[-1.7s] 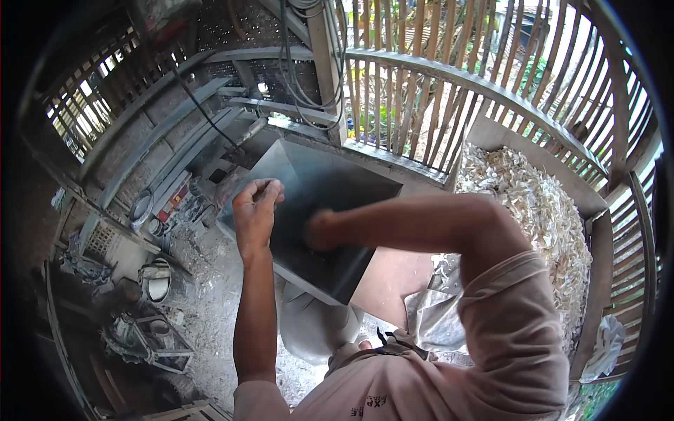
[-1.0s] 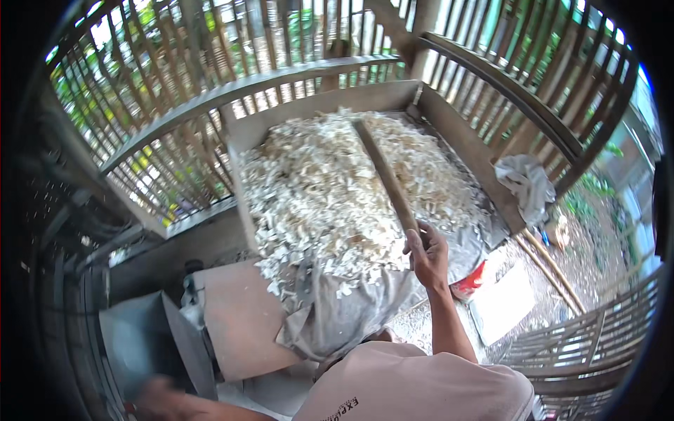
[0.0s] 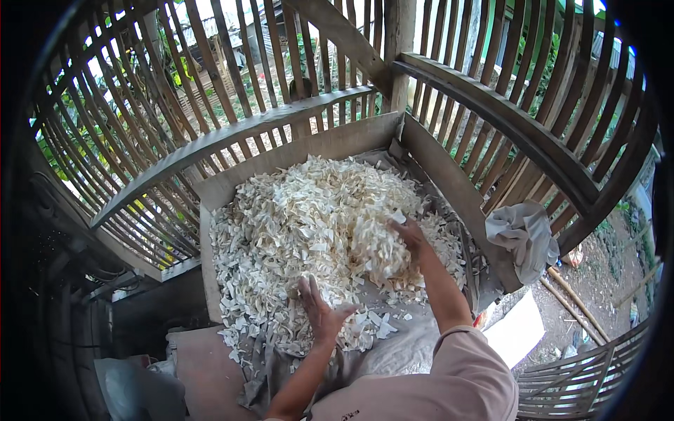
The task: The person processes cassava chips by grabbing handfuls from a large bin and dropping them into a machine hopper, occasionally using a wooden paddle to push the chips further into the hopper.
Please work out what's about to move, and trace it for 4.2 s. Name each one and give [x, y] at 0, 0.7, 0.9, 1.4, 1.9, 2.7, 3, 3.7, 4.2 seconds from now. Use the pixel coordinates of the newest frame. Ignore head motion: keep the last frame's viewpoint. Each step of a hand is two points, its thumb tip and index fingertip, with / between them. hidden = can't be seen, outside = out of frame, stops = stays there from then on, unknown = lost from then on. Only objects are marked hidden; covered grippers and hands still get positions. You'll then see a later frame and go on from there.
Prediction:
handful of white cassava chips: hidden [340, 252] [335, 248] [326, 250] [328, 248] [209, 256] [63, 363] [97, 387] [98, 390]
left hand: [364, 307]/[313, 276] [343, 267]/[319, 249] [334, 262]/[320, 248] [322, 260]/[313, 252] [321, 260]/[321, 255] [202, 264]/[197, 253] [63, 342]/[65, 330] [91, 376]/[93, 376] [98, 381]/[97, 378]
right hand: [392, 221]/[405, 210] [345, 277]/[362, 237] [338, 275]/[351, 242] [332, 265]/[343, 245] [333, 266]/[344, 249] [220, 261]/[233, 227] [78, 338]/[71, 313] [97, 372]/[103, 369] [96, 375]/[94, 362]

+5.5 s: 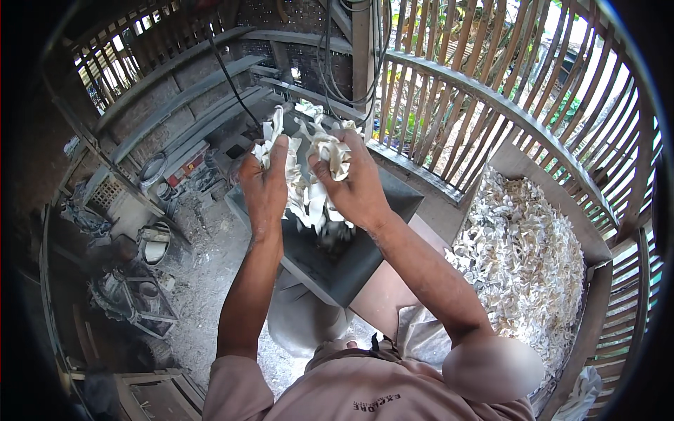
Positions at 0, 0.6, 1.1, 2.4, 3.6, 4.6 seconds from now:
handful of white cassava chips: [312, 168] [304, 168] [304, 164] [364, 244] hidden hidden
handful of white cassava chips: hidden hidden hidden hidden [512, 309] [546, 221]
left hand: [284, 141]/[282, 146] [292, 140]/[282, 147] [299, 143]/[288, 148] [296, 170]/[298, 164] [509, 302]/[507, 286] [531, 231]/[522, 203]
right hand: [313, 159]/[331, 140] [306, 177]/[322, 151] [307, 185]/[321, 157] [404, 214]/[413, 199] [503, 316]/[520, 298] [549, 253]/[554, 215]

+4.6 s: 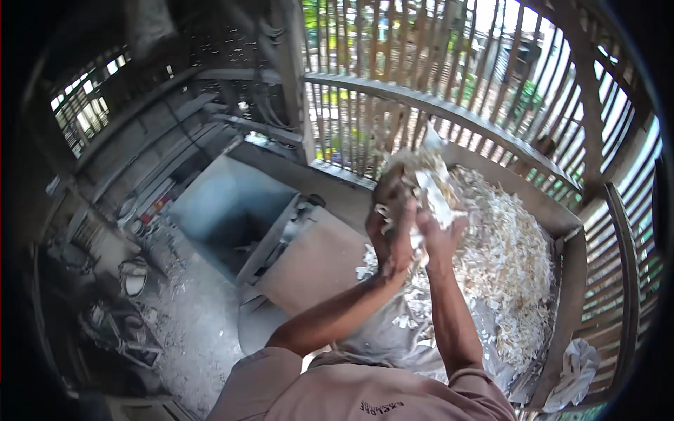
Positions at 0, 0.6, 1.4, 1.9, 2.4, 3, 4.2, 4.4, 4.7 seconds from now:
long wooden paddle: [545, 354] [545, 354] [545, 354] [545, 354] [545, 354] [561, 287] [284, 238] [238, 224] [245, 228]
handful of white cassava chips: [423, 192] [220, 193] [223, 213] [217, 222] [194, 224] [208, 226] [221, 215] [217, 213] [215, 208]
left hand: [406, 205]/[395, 182] [212, 180]/[210, 186] [212, 201]/[210, 196] [216, 203]/[212, 200] [191, 200]/[189, 195] [207, 211]/[199, 204] [221, 201]/[217, 199] [218, 203]/[213, 199] [225, 207]/[217, 199]
right hand: [425, 221]/[440, 185] [217, 187]/[217, 176] [231, 218]/[236, 198] [269, 220]/[266, 202] [516, 341]/[522, 340] [546, 329]/[541, 327] [267, 239]/[276, 233] [256, 222]/[269, 216] [267, 222]/[271, 220]

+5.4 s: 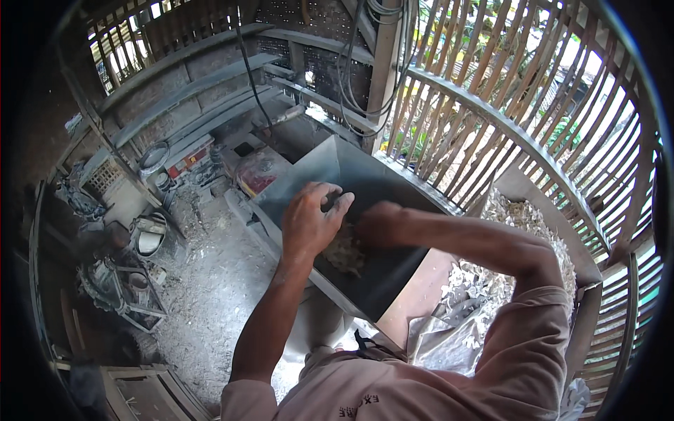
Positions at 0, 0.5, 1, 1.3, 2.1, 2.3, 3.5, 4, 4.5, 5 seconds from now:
long wooden paddle: hidden hidden [363, 225] [408, 225] [513, 225] [572, 322] [540, 377] [540, 377] [540, 377] hidden
handful of white cassava chips: hidden hidden hidden hidden hidden hidden [533, 284] [536, 292] [549, 276] [434, 148]
left hand: [349, 199]/[335, 192] [327, 189]/[326, 189] [324, 189]/[323, 189] [327, 188]/[325, 187] [313, 187]/[317, 184] [392, 264]/[390, 247] [529, 296]/[530, 269] [536, 304]/[536, 284] [545, 284]/[545, 262] [439, 146]/[406, 116]
right hand: [376, 238]/[374, 233] [383, 230]/[383, 226] [385, 226]/[384, 220] [360, 238]/[358, 234] [537, 286]/[538, 269] [549, 353]/[549, 352] [526, 297]/[531, 293] [523, 321]/[521, 303] [543, 287]/[546, 281] [441, 152]/[439, 130]

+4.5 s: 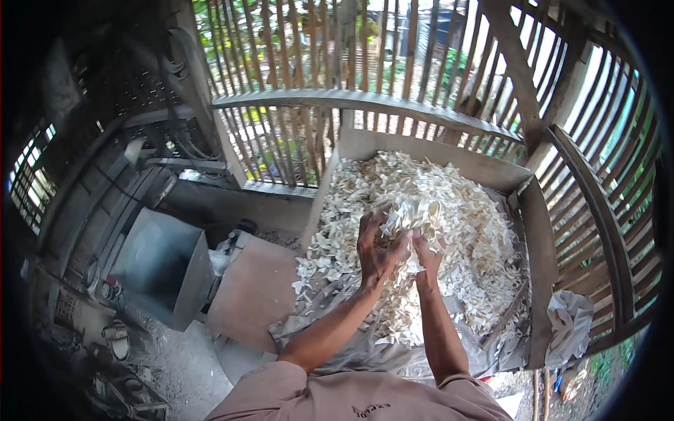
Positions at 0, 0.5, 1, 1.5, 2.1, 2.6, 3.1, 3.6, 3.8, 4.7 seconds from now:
handful of white cassava chips: [412, 221] [134, 202] [145, 232] [141, 231] [145, 234] [144, 237] [141, 234] [142, 236] [141, 239] [140, 245]
left hand: [404, 234]/[389, 210] [126, 202]/[121, 190] [133, 232]/[127, 221] [133, 240]/[120, 223] [134, 246]/[125, 231] [133, 246]/[126, 233] stops
right hand: [414, 235]/[420, 226] [140, 201]/[144, 182] [141, 230]/[146, 207] [146, 240]/[146, 212] [149, 237]/[146, 215] [152, 232]/[145, 211] [148, 233]/[144, 215] [144, 240]/[147, 224] [153, 246]/[155, 221] [159, 267]/[177, 248]

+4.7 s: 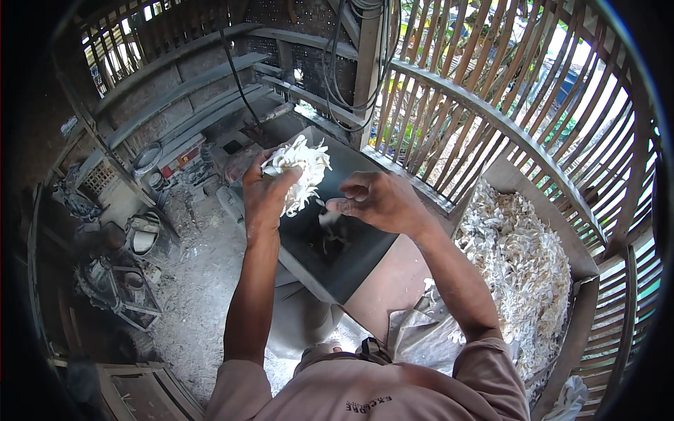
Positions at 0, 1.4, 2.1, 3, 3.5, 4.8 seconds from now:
handful of white cassava chips: [298, 172] [318, 226] hidden hidden hidden hidden
left hand: [296, 168]/[286, 149] [327, 191]/[317, 184] [323, 188]/[326, 180] [482, 323]/[488, 310] [458, 325]/[469, 298] [443, 329]/[444, 296]
right hand: [331, 214]/[350, 198] [346, 193]/[358, 169] [371, 174]/[373, 166] [517, 287]/[517, 280] [514, 344]/[521, 343] [552, 295]/[556, 267]

